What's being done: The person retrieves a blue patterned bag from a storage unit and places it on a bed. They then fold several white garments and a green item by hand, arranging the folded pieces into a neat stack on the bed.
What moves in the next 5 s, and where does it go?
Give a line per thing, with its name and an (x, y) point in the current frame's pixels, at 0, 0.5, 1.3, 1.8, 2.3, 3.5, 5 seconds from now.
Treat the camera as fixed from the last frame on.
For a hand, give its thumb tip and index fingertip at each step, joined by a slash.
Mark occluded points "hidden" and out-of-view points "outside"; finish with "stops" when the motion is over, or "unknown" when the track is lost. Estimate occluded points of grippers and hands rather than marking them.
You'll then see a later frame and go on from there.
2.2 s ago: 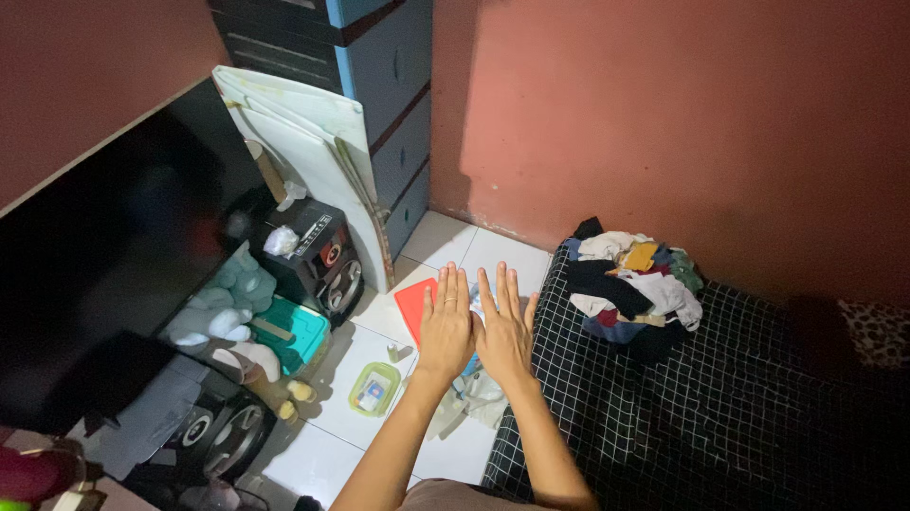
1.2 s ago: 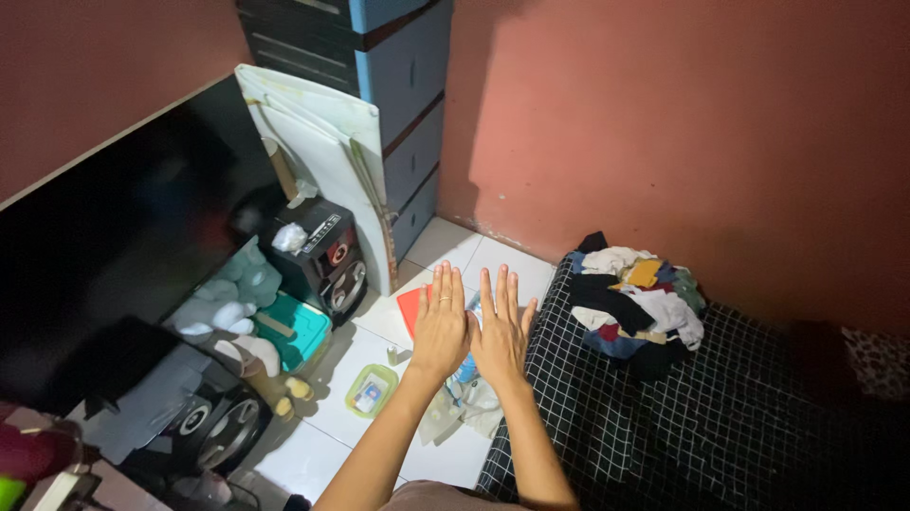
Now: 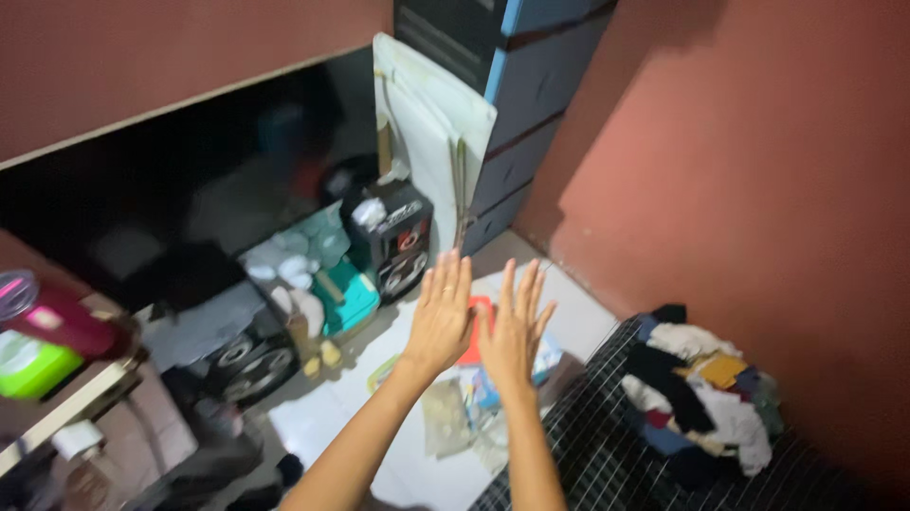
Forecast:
blue cat-patterned bag: hidden hidden hidden outside outside outside (663, 237)
left hand: (472, 309)/(460, 260) (434, 242)/(428, 201) (461, 158)/(463, 118) (479, 114)/(486, 65) (517, 24)/outside outside (598, 216)/(598, 175)
right hand: (480, 303)/(513, 262) (437, 239)/(474, 201) (466, 151)/(498, 112) (481, 113)/(518, 78) (525, 42)/outside (582, 11)/outside (744, 292)/(746, 265)

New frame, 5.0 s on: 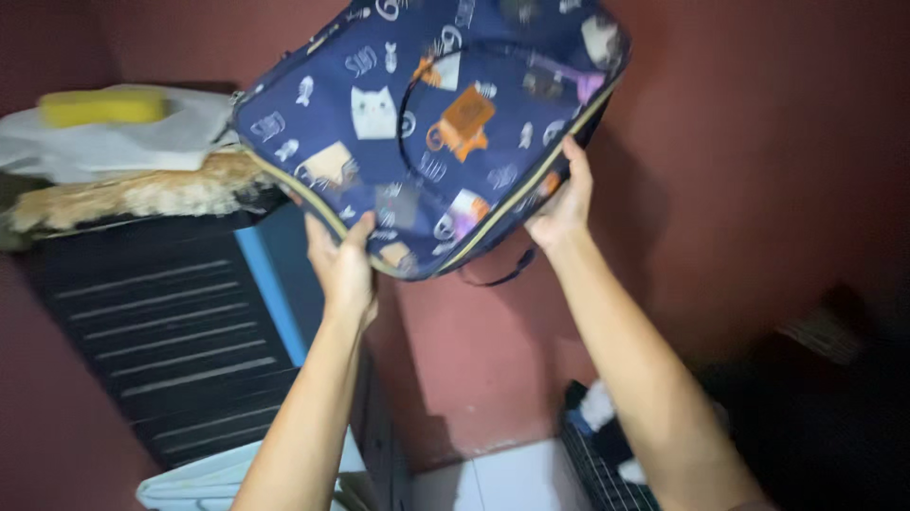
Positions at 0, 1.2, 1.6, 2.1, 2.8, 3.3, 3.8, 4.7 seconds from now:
blue cat-patterned bag: (434, 128) outside outside outside outside (863, 299) (795, 335) (780, 343)
left hand: (369, 214)/(322, 179) (756, 325)/(734, 294) (807, 279)/(788, 252) (810, 271)/(795, 248) (815, 287)/(793, 268) (752, 325)/(742, 312) (712, 361)/(694, 350) (716, 375)/(694, 367)
right hand: (568, 134)/(539, 125) outside outside outside outside outside (858, 360)/(876, 373) (820, 360)/(844, 382)

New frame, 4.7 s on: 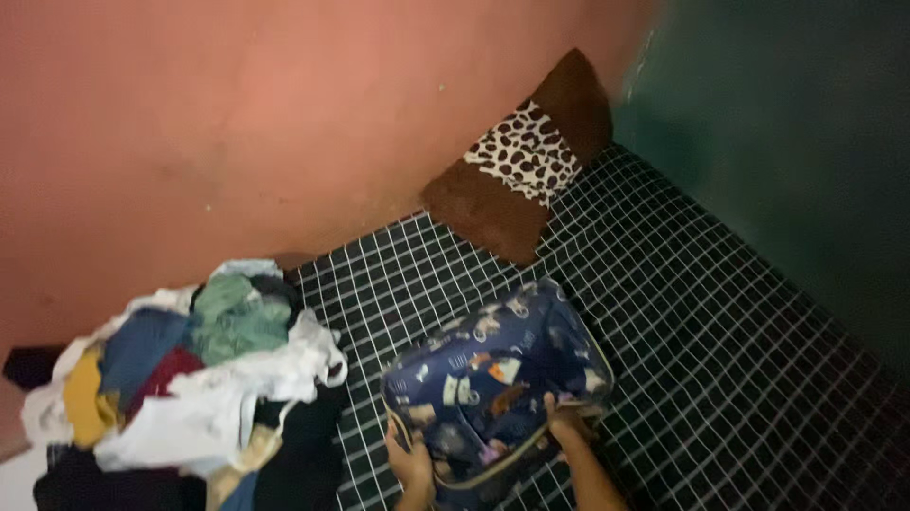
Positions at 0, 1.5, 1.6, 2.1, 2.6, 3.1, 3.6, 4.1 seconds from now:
blue cat-patterned bag: (493, 390) (501, 448) (496, 456) (492, 458) (543, 471) (548, 472) (538, 458) (544, 464)
left hand: (418, 432)/(391, 422) outside/(371, 507) outside outside outside (392, 473)/(401, 447) (377, 456)/(393, 434) (398, 439)/(400, 447)
right hand: (544, 386)/(567, 401) (592, 494)/(590, 487) (593, 510)/(590, 497) (581, 438)/(591, 425) (393, 481)/(392, 456) (397, 492)/(394, 473) (386, 493)/(384, 486) (388, 487)/(397, 472)

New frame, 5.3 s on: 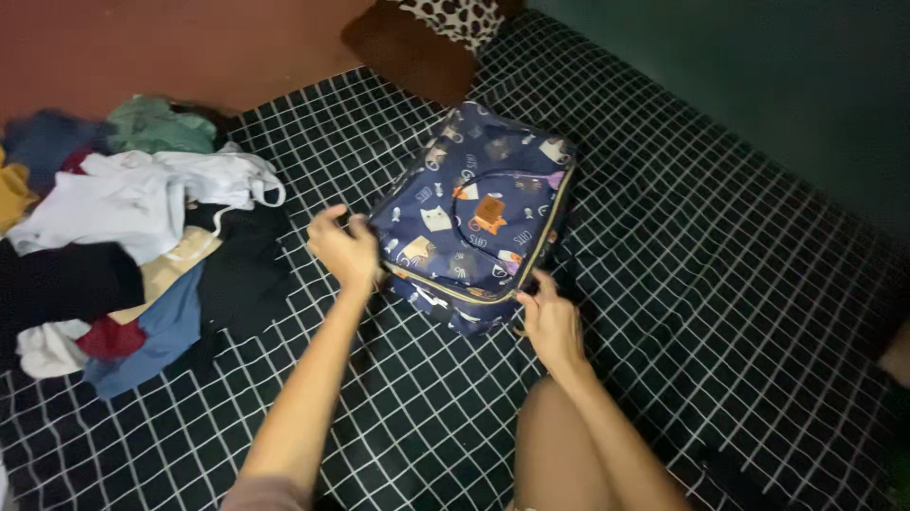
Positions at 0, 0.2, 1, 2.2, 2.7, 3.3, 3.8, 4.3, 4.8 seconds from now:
blue cat-patterned bag: (476, 216) (481, 207) (508, 216) (497, 245) (475, 226) (453, 248) (451, 261) (517, 209) (586, 174)
left hand: (356, 216)/(341, 209) (498, 295)/(480, 251) (468, 212)/(466, 187) (479, 243)/(480, 241) (393, 58)/(390, 54) (420, 162)/(396, 90) (336, 273)/(340, 267) (397, 208)/(397, 192) (478, 166)/(464, 176)
right hand: (524, 294)/(529, 287) (518, 282)/(516, 284) (574, 201)/(573, 208) (520, 140)/(515, 140) (514, 159)/(505, 149) (518, 165)/(520, 171) (521, 215)/(541, 203) (607, 183)/(617, 190) (664, 194)/(692, 184)

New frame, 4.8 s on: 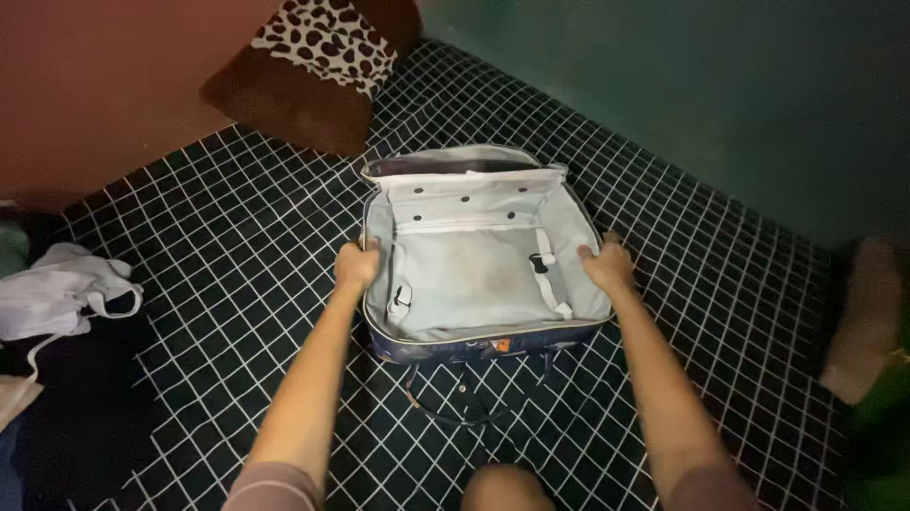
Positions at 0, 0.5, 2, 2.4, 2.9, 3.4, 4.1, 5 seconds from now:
blue cat-patterned bag: (481, 263) (480, 266) (509, 220) stops
small white tank top: (17, 302) (17, 302) (17, 302) (17, 302) (125, 371) (224, 507) (243, 509) outside
left hand: (377, 241)/(365, 250) (374, 321)/(356, 282) outside outside outside outside outside outside
right hand: (581, 245)/(609, 231) (548, 320)/(577, 286) outside (32, 508)/outside (69, 491)/(78, 474) outside outside outside

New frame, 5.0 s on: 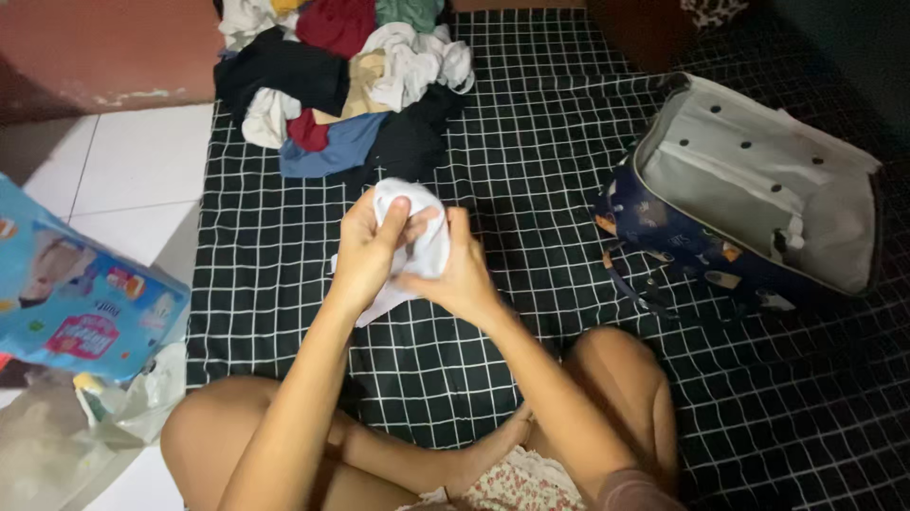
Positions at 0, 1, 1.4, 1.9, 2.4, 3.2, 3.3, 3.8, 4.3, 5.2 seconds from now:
small white tank top: (405, 244) (403, 159) (393, 144) (410, 166) (414, 233) (423, 261) (437, 278) (442, 282) (440, 281) (430, 274)
left hand: (401, 200)/(413, 198) (286, 61)/(296, 68) (279, 62)/(296, 69) (327, 155)/(328, 163) (436, 280)/(425, 268) (399, 277)/(416, 273) (443, 303)/(437, 282) (401, 270)/(414, 268) (386, 279)/(381, 266) (383, 261)/(402, 255)
right hand: (407, 273)/(435, 220) (533, 93)/(527, 80) (530, 111)/(527, 96) (511, 153)/(510, 147) (445, 271)/(442, 263) (452, 283)/(461, 270) (463, 269)/(466, 265) (452, 282)/(475, 270) (448, 286)/(448, 273) (477, 279)/(471, 251)

